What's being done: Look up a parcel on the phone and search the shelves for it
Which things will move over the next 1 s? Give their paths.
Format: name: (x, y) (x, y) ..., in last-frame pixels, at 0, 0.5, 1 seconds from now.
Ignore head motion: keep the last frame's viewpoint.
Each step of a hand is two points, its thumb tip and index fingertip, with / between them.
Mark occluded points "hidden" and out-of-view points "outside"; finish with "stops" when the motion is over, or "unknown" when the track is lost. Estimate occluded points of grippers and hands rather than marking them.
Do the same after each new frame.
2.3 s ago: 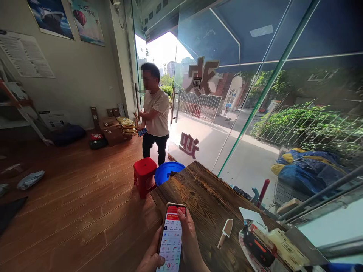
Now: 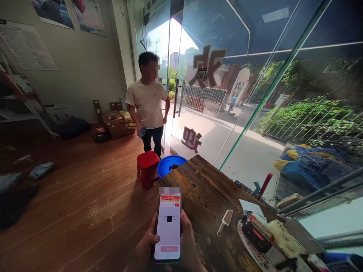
smartphone: (168, 226) (169, 221) (166, 209)
right hand: (182, 211)/(167, 216) (168, 212)/(168, 208) (168, 199)/(165, 199)

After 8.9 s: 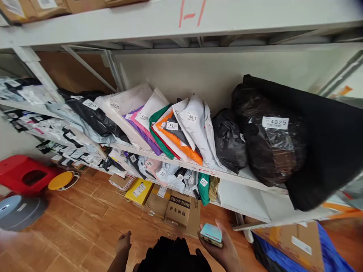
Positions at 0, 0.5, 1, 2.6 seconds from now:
smartphone: (212, 235) (169, 221) (136, 210) (128, 208)

